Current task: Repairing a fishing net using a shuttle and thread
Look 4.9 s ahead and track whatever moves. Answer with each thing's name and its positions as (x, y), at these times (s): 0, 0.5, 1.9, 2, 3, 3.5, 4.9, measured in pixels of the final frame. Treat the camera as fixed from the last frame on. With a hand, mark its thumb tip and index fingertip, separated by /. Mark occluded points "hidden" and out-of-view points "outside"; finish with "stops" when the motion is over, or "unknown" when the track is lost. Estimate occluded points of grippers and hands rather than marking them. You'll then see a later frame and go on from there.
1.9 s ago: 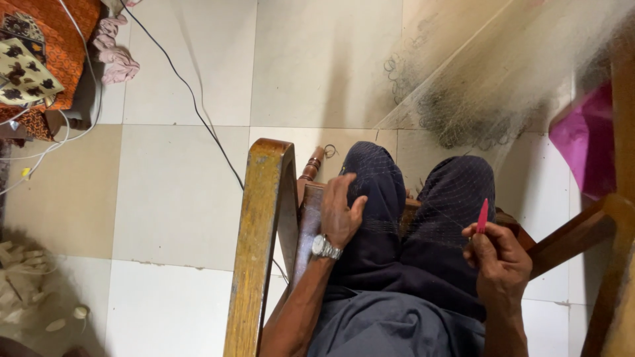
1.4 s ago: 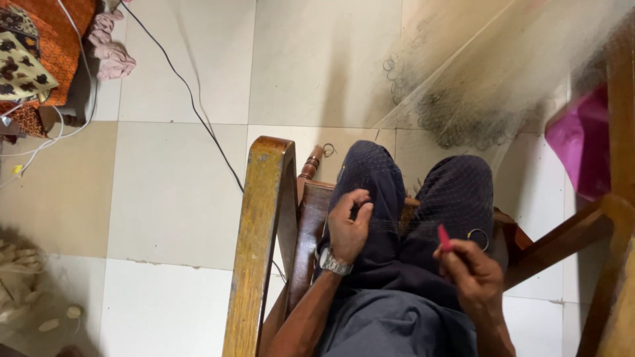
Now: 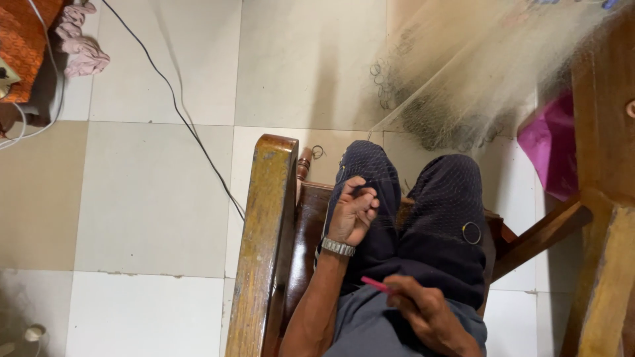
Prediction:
pink netting shuttle: (381, 287) (434, 272) (434, 240) (435, 242) (448, 178) (402, 179) (377, 215)
translucent fishing net: (464, 79) (471, 79) (476, 87) (477, 86) (471, 79) (462, 78) (456, 80)
left hand: (371, 197)/(362, 183) (373, 198)/(361, 189) (369, 195)/(361, 186) (370, 195)/(361, 186) (370, 196)/(363, 188) (370, 194)/(364, 185) (379, 201)/(374, 193)
right hand: (394, 299)/(388, 287) (443, 286)/(436, 291) (442, 251)/(441, 251) (439, 252)/(444, 257) (460, 191)/(454, 174) (424, 179)/(415, 180) (382, 204)/(386, 202)

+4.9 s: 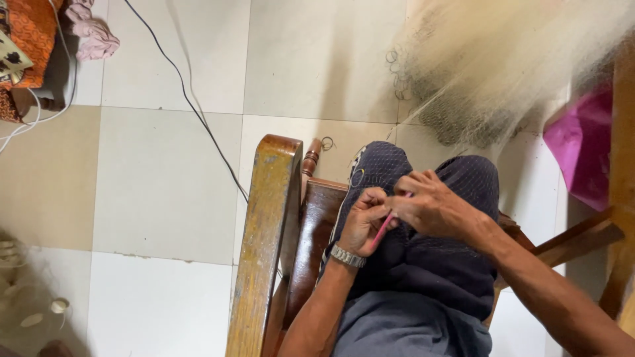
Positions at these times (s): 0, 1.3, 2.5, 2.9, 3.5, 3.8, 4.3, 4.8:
pink netting shuttle: (386, 224) outside outside outside (217, 327) (217, 349) (423, 190) (418, 223)
translucent fishing net: (483, 79) (511, 86) (501, 87) (501, 82) stops
left hand: (389, 207)/(385, 198) (394, 210)/(386, 201) (389, 217)/(380, 204) (394, 221)/(381, 205) (396, 221)/(381, 208) (392, 218)/(376, 208) (394, 220)/(378, 208) (398, 220)/(382, 209)
right hand: (392, 213)/(397, 211) outside outside outside (235, 333)/(232, 326) (238, 353)/(228, 342) (447, 198)/(436, 193) (438, 234)/(432, 228)

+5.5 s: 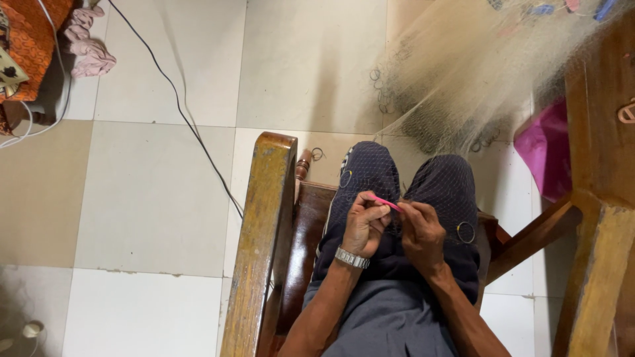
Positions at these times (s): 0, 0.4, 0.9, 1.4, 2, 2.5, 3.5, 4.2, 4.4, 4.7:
pink netting shuttle: (390, 204) (371, 194) (382, 188) hidden hidden hidden (223, 267) (404, 197) (406, 197) (394, 200)
left hand: (389, 209)/(374, 199) (388, 211)/(375, 201) (388, 211)/(379, 201) (382, 211)/(369, 204) (370, 213)/(365, 203) (373, 213)/(365, 201) (376, 204)/(363, 199) (385, 209)/(371, 201) stops
right hand: (402, 212)/(398, 204) (385, 207)/(385, 195) (377, 203)/(373, 200) outside outside (320, 356)/outside (236, 279)/(237, 284) (431, 189)/(418, 188) (434, 192)/(421, 191) (419, 195)/(406, 195)

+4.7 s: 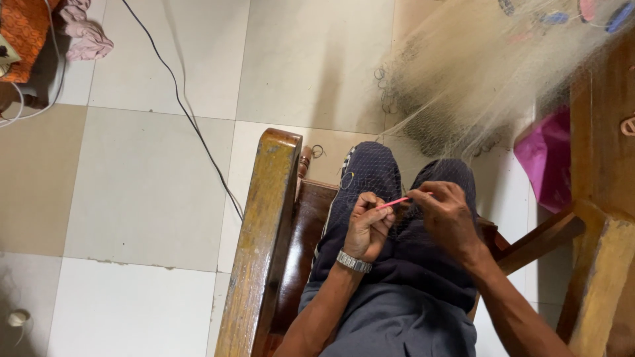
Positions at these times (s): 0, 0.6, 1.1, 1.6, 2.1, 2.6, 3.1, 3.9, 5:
pink netting shuttle: (396, 202) (358, 202) (350, 284) outside (399, 336) (397, 323) (395, 333) (396, 327) (401, 296)
translucent fishing net: (473, 83) (476, 86) (477, 85) (489, 89) (498, 85) (502, 91) (516, 95) (515, 94) (494, 89)
left hand: (386, 210)/(374, 200) (384, 206)/(373, 204) (387, 204)/(376, 199) (386, 208)/(375, 201) (394, 210)/(394, 200) (380, 199)/(378, 194) (389, 198)/(382, 197) (385, 192)/(380, 193) (392, 221)/(382, 207)
right hand: (421, 199)/(409, 198) (361, 210)/(362, 193) (364, 263)/(355, 262) outside (412, 346)/(393, 355) (411, 334)/(390, 342) (413, 342)/(386, 348) (410, 337)/(390, 342) (416, 303)/(405, 298)

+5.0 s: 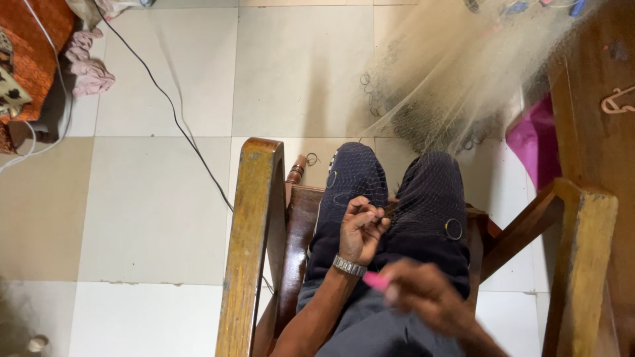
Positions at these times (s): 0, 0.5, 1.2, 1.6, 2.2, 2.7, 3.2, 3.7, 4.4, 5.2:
pink netting shuttle: (377, 282) (399, 195) (355, 223) hidden hidden hidden hidden hidden (240, 334) (394, 138)
translucent fishing net: (453, 81) (441, 80) (446, 80) (445, 78) (438, 79) (437, 78) (438, 77) (442, 75) (437, 77) (449, 76)
right hand: (390, 287)/(381, 283) (417, 191)/(412, 193) (360, 218)/(356, 211) (299, 339)/(296, 334) (287, 346)/(273, 347) (276, 342)/(279, 346) (267, 354)/(255, 350) (267, 345)/(252, 342) (242, 336)/(244, 329) (410, 146)/(400, 141)

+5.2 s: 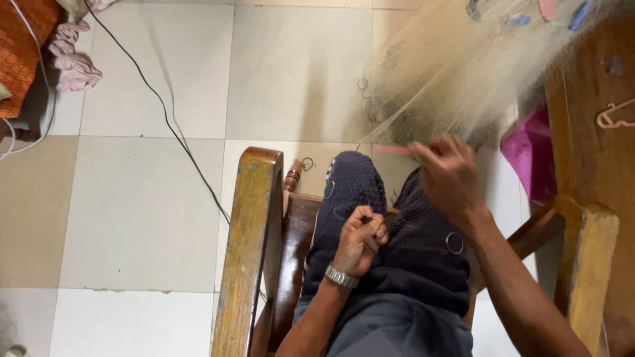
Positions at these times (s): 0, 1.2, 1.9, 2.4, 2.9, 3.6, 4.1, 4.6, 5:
pink netting shuttle: (397, 151) (396, 224) (358, 206) (371, 229) outside outside outside (385, 198) (398, 218)
left hand: (378, 220)/(369, 213) (378, 222)/(371, 214) (380, 218)/(372, 209) (377, 218)/(369, 210) (369, 227)/(362, 221) (373, 234)/(366, 227) (378, 235)/(363, 224) (372, 218)/(367, 214) (370, 220)/(367, 216)
right hand: (414, 158)/(403, 154) (404, 226)/(404, 221) (367, 215)/(370, 202) (363, 248)/(354, 247) outside outside outside/(251, 353) (404, 193)/(395, 191) (420, 215)/(414, 215)

